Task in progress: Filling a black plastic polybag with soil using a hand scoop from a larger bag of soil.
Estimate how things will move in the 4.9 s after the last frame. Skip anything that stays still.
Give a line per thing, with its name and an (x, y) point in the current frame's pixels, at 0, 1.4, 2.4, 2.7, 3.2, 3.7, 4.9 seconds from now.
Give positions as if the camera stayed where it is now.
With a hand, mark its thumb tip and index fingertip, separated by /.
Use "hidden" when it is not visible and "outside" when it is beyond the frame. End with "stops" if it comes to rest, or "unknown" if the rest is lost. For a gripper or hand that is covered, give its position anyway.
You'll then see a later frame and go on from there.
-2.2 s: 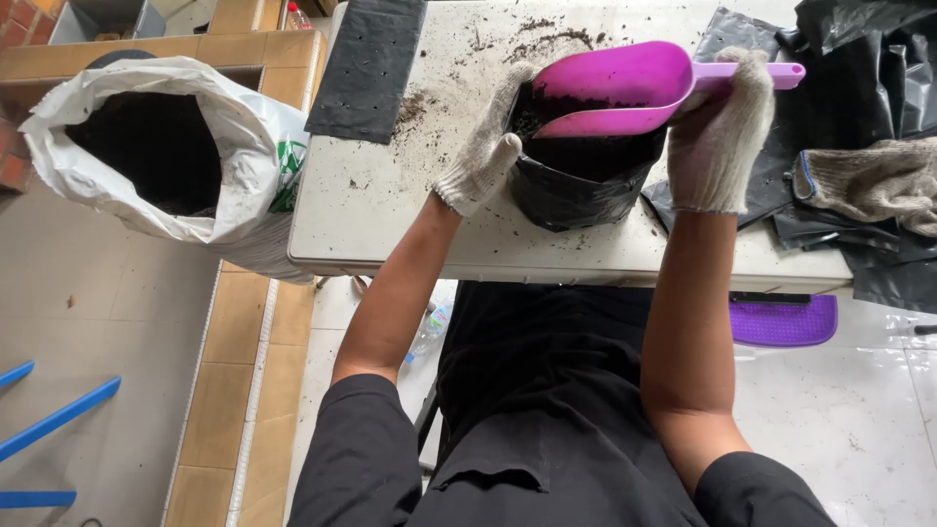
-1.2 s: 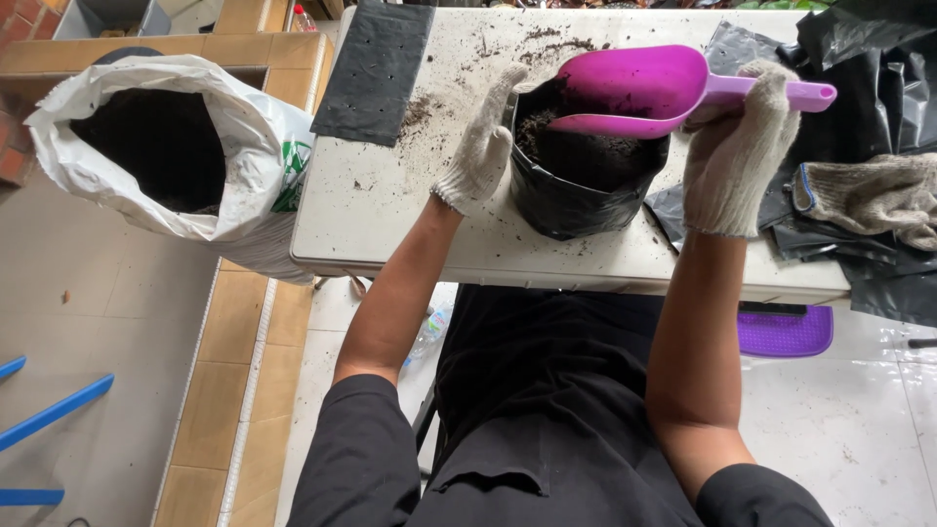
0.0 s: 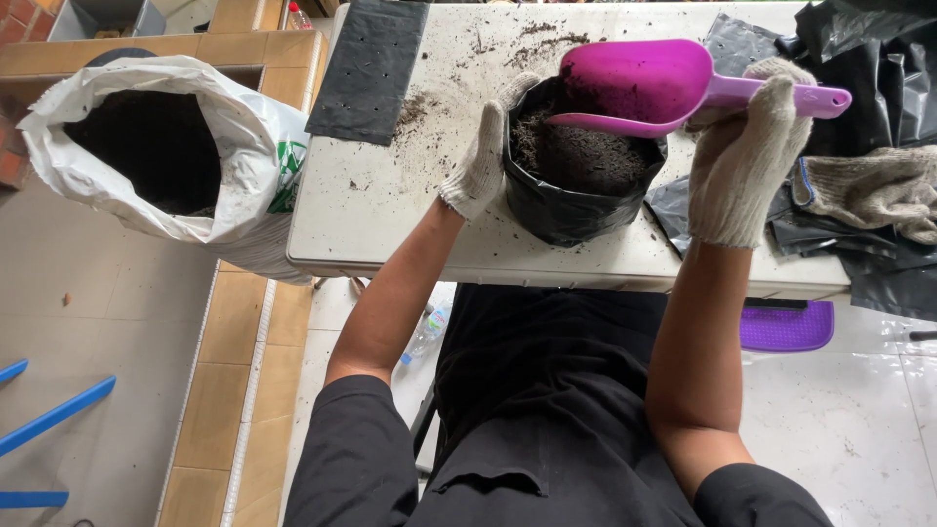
purple plastic hand scoop: (668, 88) (638, 115) (672, 88) (679, 84) (626, 117) (646, 107) (629, 92)
left hand: (488, 103)/(543, 77) (484, 109)/(541, 79) (484, 107)/(535, 77) (474, 99)/(538, 79) (472, 101)/(544, 77) (477, 101)/(551, 81) (469, 104)/(526, 68)
right hand: (777, 81)/(749, 81) (727, 97)/(722, 105) (791, 84)/(769, 85) (792, 87)/(768, 84) (722, 102)/(703, 104) (714, 124)/(697, 126) (701, 83)/(710, 97)

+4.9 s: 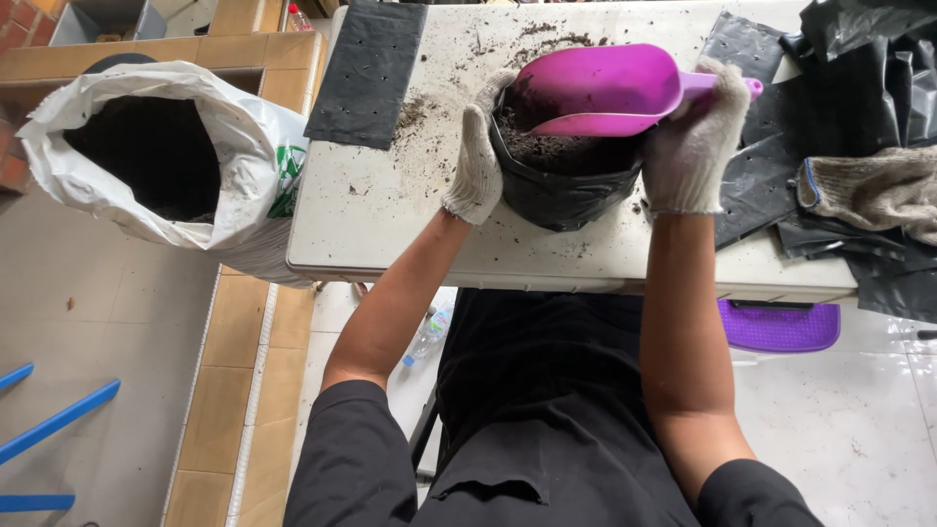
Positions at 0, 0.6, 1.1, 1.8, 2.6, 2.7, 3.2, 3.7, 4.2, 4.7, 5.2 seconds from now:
purple plastic hand scoop: (627, 89) (639, 98) (656, 83) (626, 95) (604, 104) (608, 104) (615, 103) (640, 85) (639, 85) (609, 108) (605, 104)
left hand: (464, 105)/(521, 66) (468, 100)/(516, 63) (473, 100)/(519, 70) (468, 97)/(518, 66) (469, 96)/(516, 67) (462, 98)/(520, 68) (455, 103)/(524, 73) (477, 118)/(467, 91) (479, 114)/(472, 88) (460, 95)/(499, 77) (461, 91)/(513, 75)
right hand: (701, 79)/(710, 93) (726, 82)/(719, 92) (746, 78)/(744, 83) (709, 85)/(707, 111) (684, 96)/(675, 109) (697, 86)/(690, 101) (690, 117)/(667, 122) (717, 101)/(703, 105) (685, 114)/(675, 108) (684, 111)/(666, 126) (680, 100)/(685, 126)

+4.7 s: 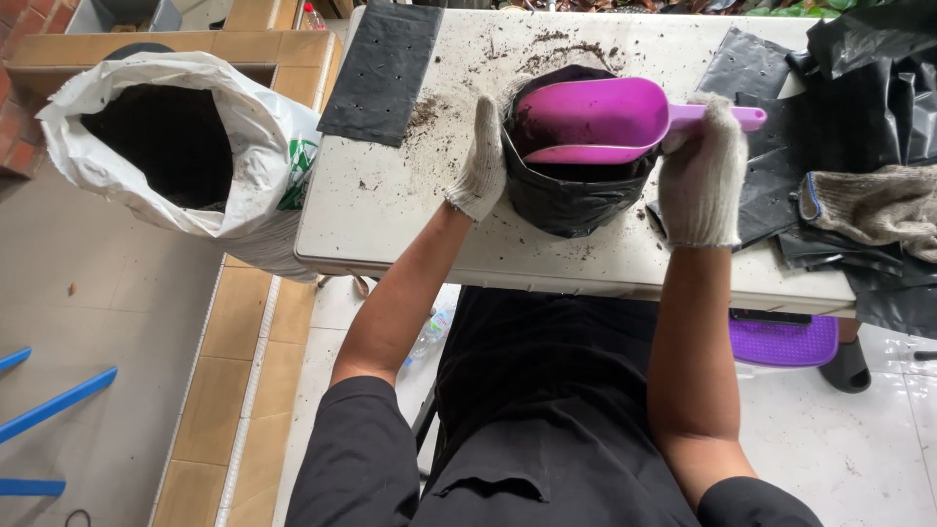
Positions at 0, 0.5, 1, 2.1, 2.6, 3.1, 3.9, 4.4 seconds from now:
purple plastic hand scoop: (621, 119) (618, 114) (635, 105) (623, 115) (624, 94) (629, 98) (640, 93) (628, 99)
left hand: (477, 100)/(514, 85) (478, 95)/(528, 84) (476, 101)/(508, 88) (483, 122)/(502, 99) (480, 99)/(517, 66) (490, 107)/(496, 87) (490, 100)/(513, 80) (489, 100)/(513, 79)
right hand: (694, 125)/(676, 139) (691, 114)/(694, 139) (722, 99)/(700, 121) (716, 96)/(700, 127) (714, 70)/(697, 100) (707, 93)/(707, 102) (708, 104)/(694, 113) (713, 102)/(708, 116)

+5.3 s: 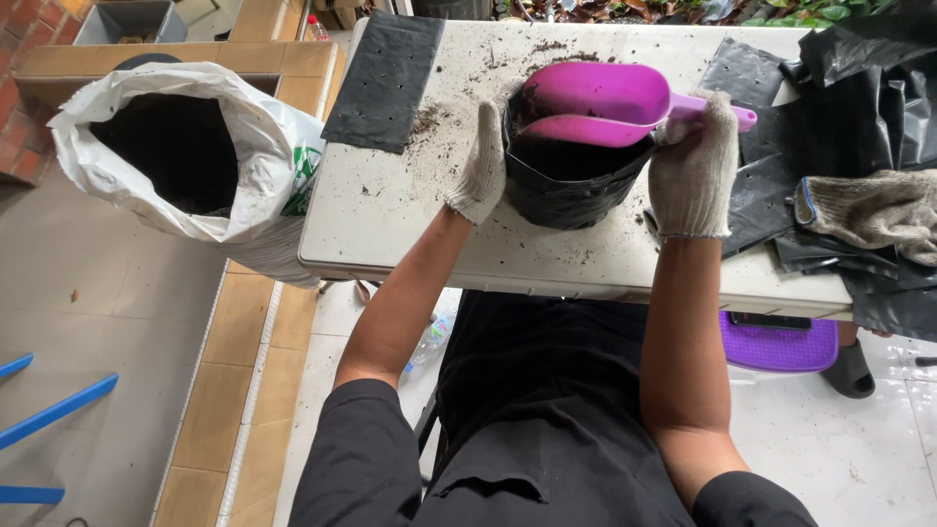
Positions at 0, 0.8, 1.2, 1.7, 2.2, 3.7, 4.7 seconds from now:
purple plastic hand scoop: (622, 104) (630, 104) (646, 87) (635, 104) (641, 84) (627, 102) (641, 93)
left hand: (489, 110)/(515, 90) (491, 109)/(515, 87) (486, 91)/(519, 88) (515, 91)/(497, 109) (476, 78)/(526, 67) (477, 92)/(527, 86) (475, 93)/(506, 82)
right hand: (705, 99)/(699, 129) (704, 107)/(706, 123) (727, 94)/(715, 114) (726, 102)/(701, 126) (694, 115)/(681, 127) (694, 111)/(685, 121) (689, 124)/(684, 124)

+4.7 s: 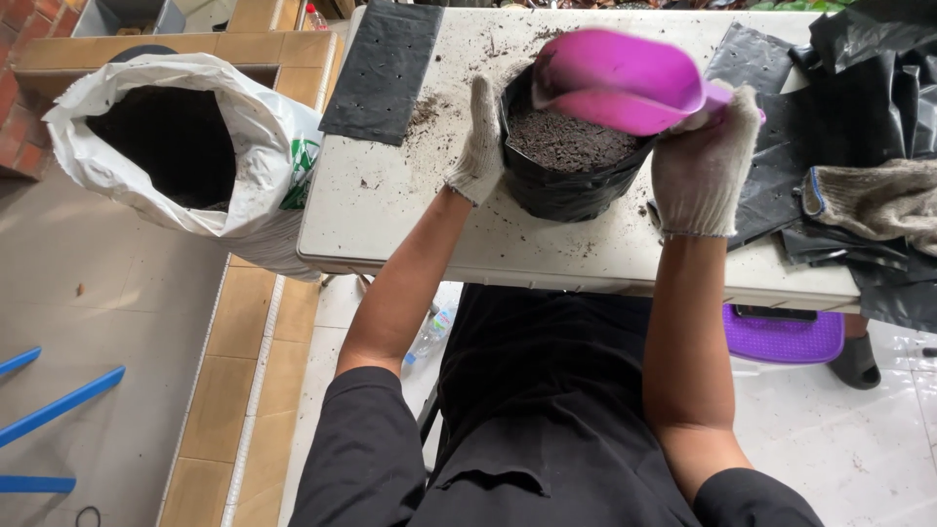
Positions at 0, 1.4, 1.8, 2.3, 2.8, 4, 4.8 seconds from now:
purple plastic hand scoop: (641, 83) (645, 75) (648, 78) (655, 69) (643, 61) (624, 63) (624, 83)
left hand: (471, 85)/(504, 74) (481, 98)/(482, 76) (471, 90)/(469, 75) (482, 100)/(479, 74) (480, 98)/(480, 77) (474, 75)/(495, 65) (476, 75)/(500, 78)
right hand: (690, 115)/(686, 116) (732, 102)/(712, 127) (737, 106)/(716, 130) (744, 107)/(728, 123) (731, 85)/(710, 109) (719, 63)/(700, 92) (706, 73)/(689, 87)

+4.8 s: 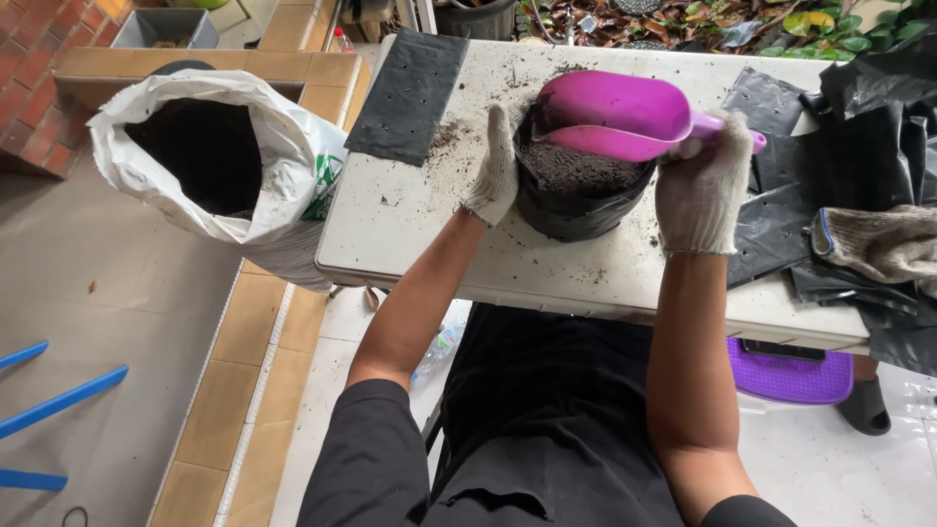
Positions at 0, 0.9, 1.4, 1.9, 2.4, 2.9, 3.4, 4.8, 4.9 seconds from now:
purple plastic hand scoop: (638, 117) (631, 129) (639, 123) (645, 124) (627, 143) (627, 122) (636, 122) (611, 139) (614, 138)
left hand: (498, 103)/(520, 107) (503, 105)/(526, 105) (498, 103)/(521, 110) (492, 111)/(520, 108) (504, 102)/(531, 106) (494, 122)/(503, 105) (482, 107)/(543, 95) (487, 116)/(502, 102) (490, 119)/(483, 100)
right hand: (716, 112)/(700, 123) (711, 115)/(699, 126) (715, 117)/(704, 133) (711, 119)/(689, 136) (703, 131)/(695, 143) (708, 140)/(699, 167) (720, 134)/(707, 173) (693, 129)/(679, 139) (697, 136)/(684, 164)

